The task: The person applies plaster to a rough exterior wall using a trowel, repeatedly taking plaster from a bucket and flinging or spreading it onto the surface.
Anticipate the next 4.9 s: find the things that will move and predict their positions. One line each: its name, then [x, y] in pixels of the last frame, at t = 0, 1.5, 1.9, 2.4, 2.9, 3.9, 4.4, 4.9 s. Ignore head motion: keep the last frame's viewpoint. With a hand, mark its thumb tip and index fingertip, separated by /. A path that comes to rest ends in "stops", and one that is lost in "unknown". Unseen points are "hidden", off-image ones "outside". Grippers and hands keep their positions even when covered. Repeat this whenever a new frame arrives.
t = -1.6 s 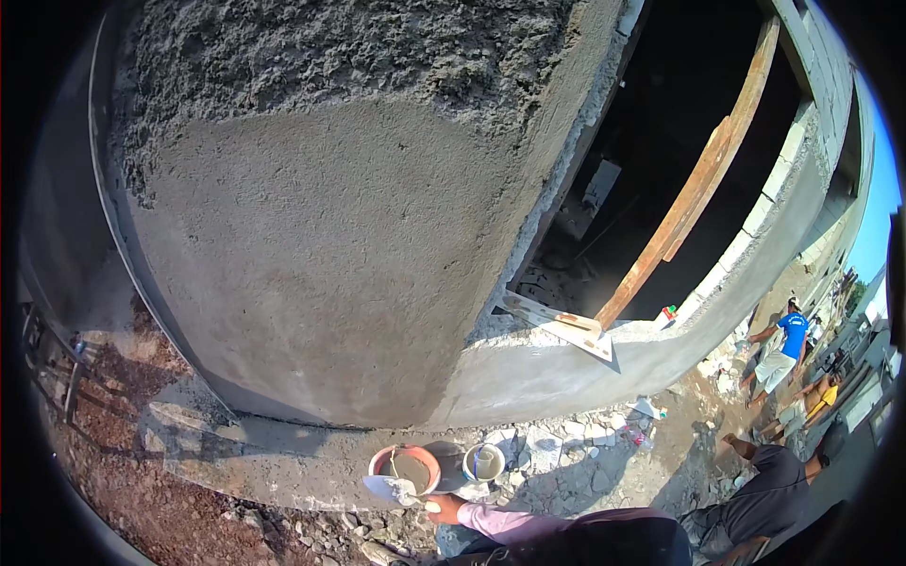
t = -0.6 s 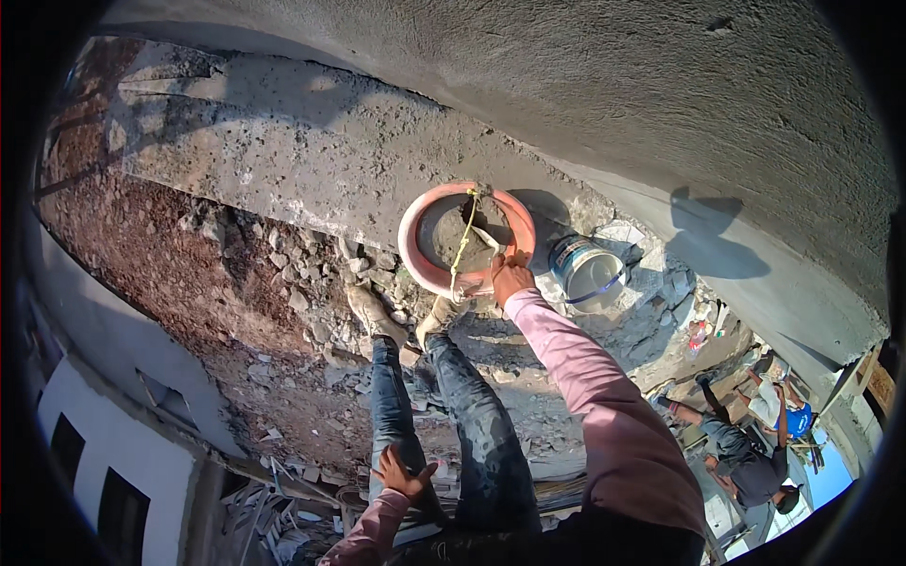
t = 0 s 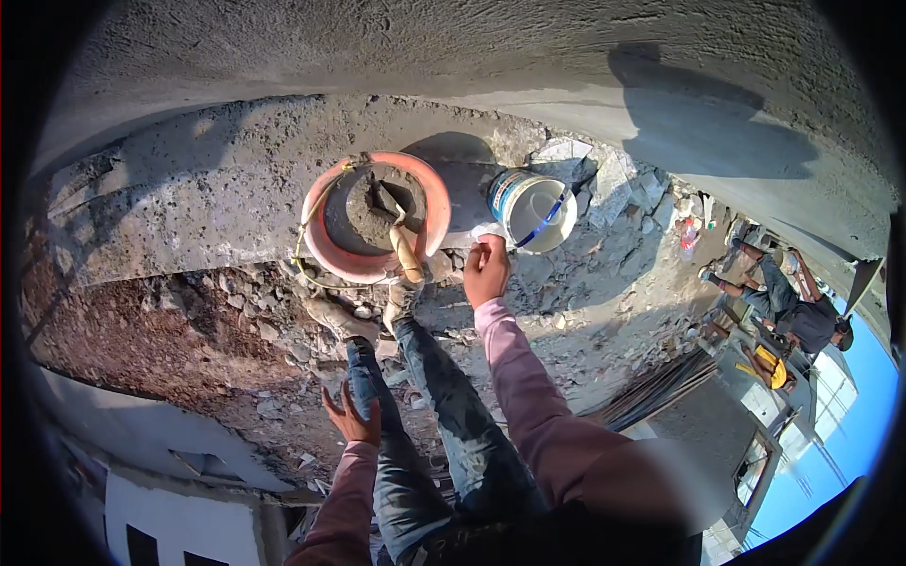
wooden-handled trowel: [395, 219] [395, 219] [395, 219] [395, 219] [395, 219] [418, 218] [364, 225] [389, 178]
clear plastic cup: [487, 235] [450, 249] [449, 251] [571, 248] [467, 241] hidden hidden hidden
left hand: [376, 399]/[342, 377] [391, 423]/[354, 410] [386, 419]/[350, 406] [381, 419]/[346, 404] [378, 423]/[345, 410] [386, 422]/[354, 413] [385, 416]/[353, 406] [388, 421]/[359, 415]
right hand: [475, 245]/[480, 237] [454, 277]/[467, 274] [454, 278]/[467, 273] [558, 263]/[568, 268] [450, 242]/[462, 231] [444, 248]/[448, 228] [385, 201]/[372, 223] [415, 211]/[412, 189]

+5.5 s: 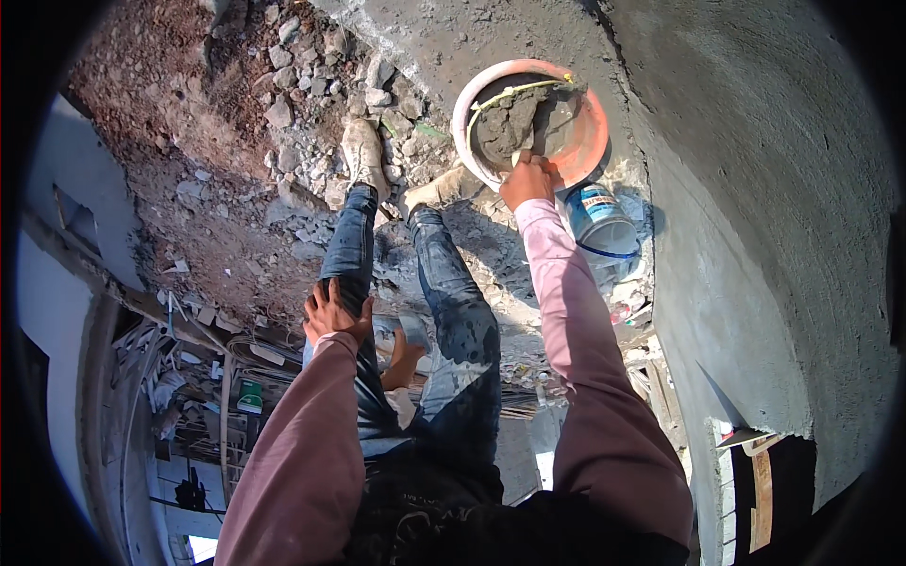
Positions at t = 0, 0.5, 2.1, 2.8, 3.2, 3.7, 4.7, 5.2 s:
orange plaster bucket: [529, 126] [529, 126] [529, 126] [529, 126] [529, 126] [529, 126] [529, 126] [515, 110]
wooden-handled trowel: [531, 134] [528, 154] [559, 137] [539, 139] [521, 114] [516, 130] [542, 156] [556, 205]
right hand: [509, 179]/[525, 154] [512, 176]/[517, 178] [554, 189]/[563, 163] [550, 164]/[535, 161] [521, 162]/[528, 138] [519, 185]/[536, 156] [526, 204]/[543, 185] [521, 216]/[521, 216]

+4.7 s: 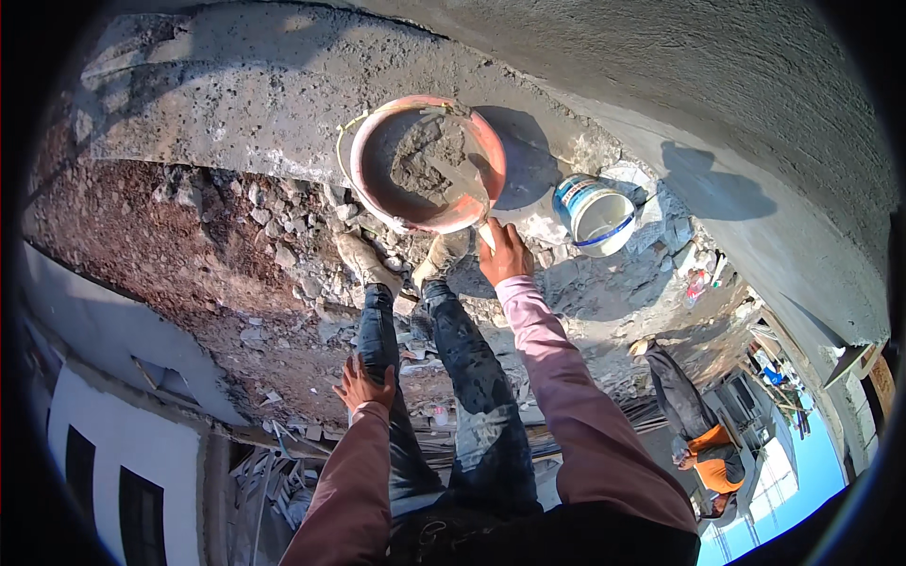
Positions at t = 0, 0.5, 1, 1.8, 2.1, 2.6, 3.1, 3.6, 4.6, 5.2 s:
orange plaster bucket: [428, 163] [419, 165] [434, 168] [323, 407] [240, 435] [219, 472] [176, 480] [183, 449] [180, 417] [147, 428]
wooden-handled trowel: [474, 191] [536, 221] [531, 172] [302, 279] [286, 144] [545, 284] [81, 405] [176, 447] [204, 472] hidden
left hand: [388, 370]/[357, 351] [354, 132]/[356, 104] [361, 166]/[363, 168] [308, 477]/[313, 486] [276, 511]/[269, 516] [236, 528]/[231, 531] [224, 554]/[215, 562] [236, 548]/[240, 559] [231, 533]/[233, 539] [205, 523]/[155, 494]
right hand: [487, 241]/[491, 216] [506, 250]/[509, 249] [500, 196]/[504, 186] [345, 330]/[349, 310] [398, 288]/[406, 242] [563, 336]/[572, 307] [115, 440]/[76, 399] [184, 447]/[165, 439] [218, 504]/[196, 458] unknown

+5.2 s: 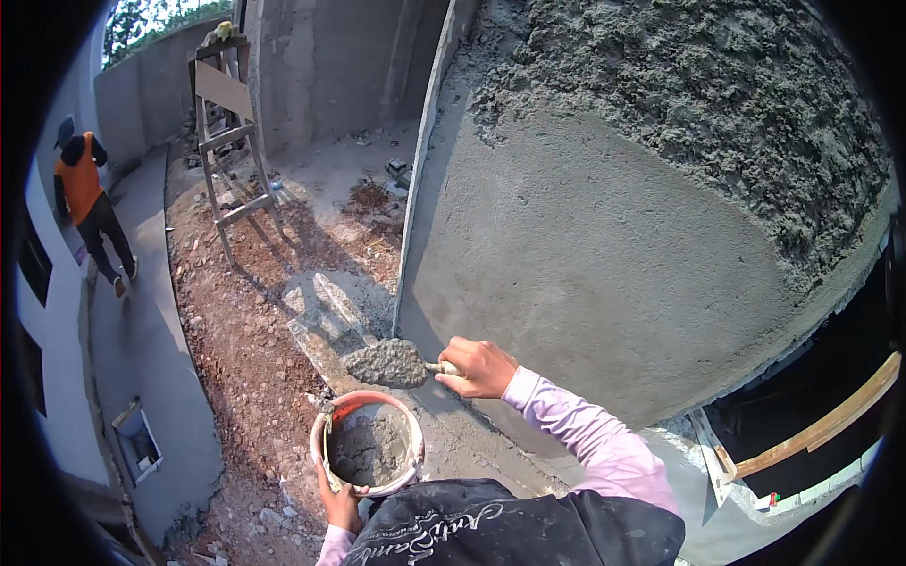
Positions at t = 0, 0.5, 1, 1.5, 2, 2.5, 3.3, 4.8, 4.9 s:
orange plaster bucket: [367, 443] [359, 439] [386, 440] [393, 452] [376, 441] [357, 447] [373, 447] [353, 450] [348, 454]
wooden-handled trowel: [399, 365] [522, 44] [429, 408] [423, 459] [411, 440] [360, 151] [415, 414] [353, 202] [371, 76]
left hand: [350, 485]/[316, 455] [344, 481]/[340, 472] [369, 477]/[367, 472] [380, 493]/[380, 492] [364, 485]/[363, 482] [346, 493]/[341, 489] [362, 490]/[362, 491] [340, 495]/[335, 490] [336, 496]/[331, 491]
right hand: [443, 376]/[449, 360] [551, 60]/[540, 73] [457, 412]/[459, 403] [437, 454]/[434, 444] [440, 446]/[439, 433] [427, 165]/[423, 164] [443, 413]/[441, 402] [427, 205]/[424, 184] [447, 93]/[434, 97]

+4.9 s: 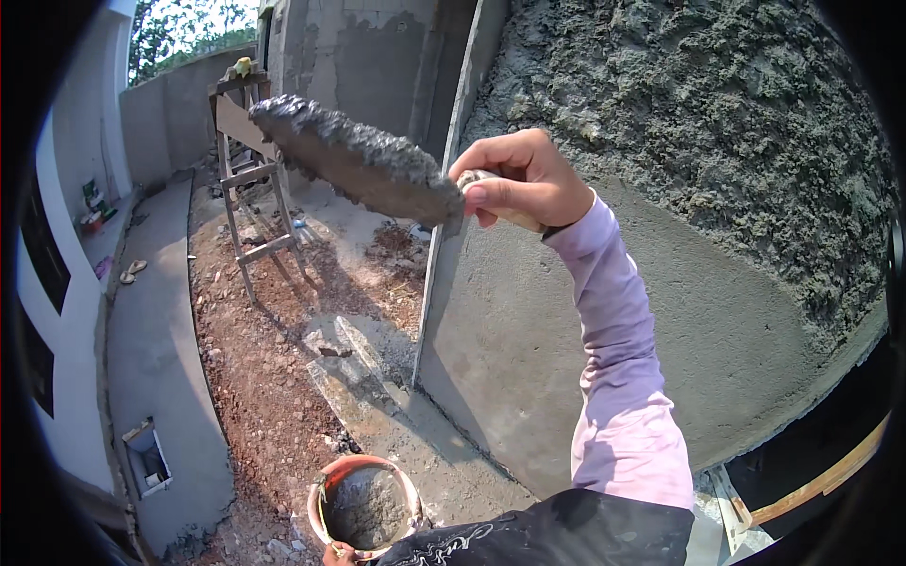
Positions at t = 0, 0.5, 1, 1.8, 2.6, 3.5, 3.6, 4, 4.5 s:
orange plaster bucket: [365, 507] [368, 511] [400, 506] [378, 498] [329, 469] [308, 434] [311, 438] [319, 454] [343, 444]
wooden-handled trowel: [382, 167] [611, 233] [410, 504] [407, 485] [322, 406] [269, 265] [264, 251] [460, 184] [376, 432]
left hand: [349, 544]/[345, 540] [352, 543]/[349, 540] [379, 536]/[377, 538] [356, 534]/[352, 531] [307, 493]/[303, 489] [281, 460]/[287, 467] [282, 461]/[288, 468] [289, 473]/[294, 479] [314, 474]/[313, 474]
right hand: [468, 190]/[454, 188] [626, 269]/[620, 277] [437, 508]/[433, 501] [443, 490]/[443, 477] [367, 407]/[369, 389] [322, 264]/[330, 244] [327, 230]/[334, 212] [460, 205]/[448, 211] [401, 440]/[399, 436]

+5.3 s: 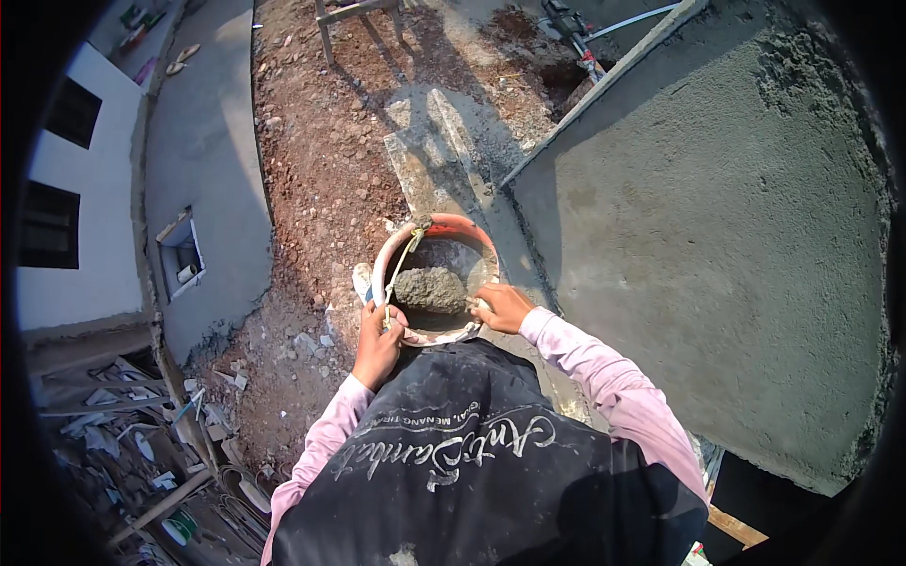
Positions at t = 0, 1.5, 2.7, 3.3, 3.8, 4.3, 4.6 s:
orange plaster bucket: [436, 279] [427, 276] [413, 282] [419, 268] [436, 278] [456, 292] [450, 292]
wooden-handled trowel: [440, 293] [458, 275] [456, 268] hidden [467, 273] [462, 290] [463, 304]
left hand: [400, 323]/[402, 320] [386, 307]/[383, 301] [375, 324]/[375, 316] [383, 302]/[384, 296] [394, 307]/[395, 301] [410, 314]/[412, 309] [403, 314]/[405, 309]
right hand: [475, 308]/[478, 295] [494, 291]/[492, 276] [503, 289]/[509, 270] unknown

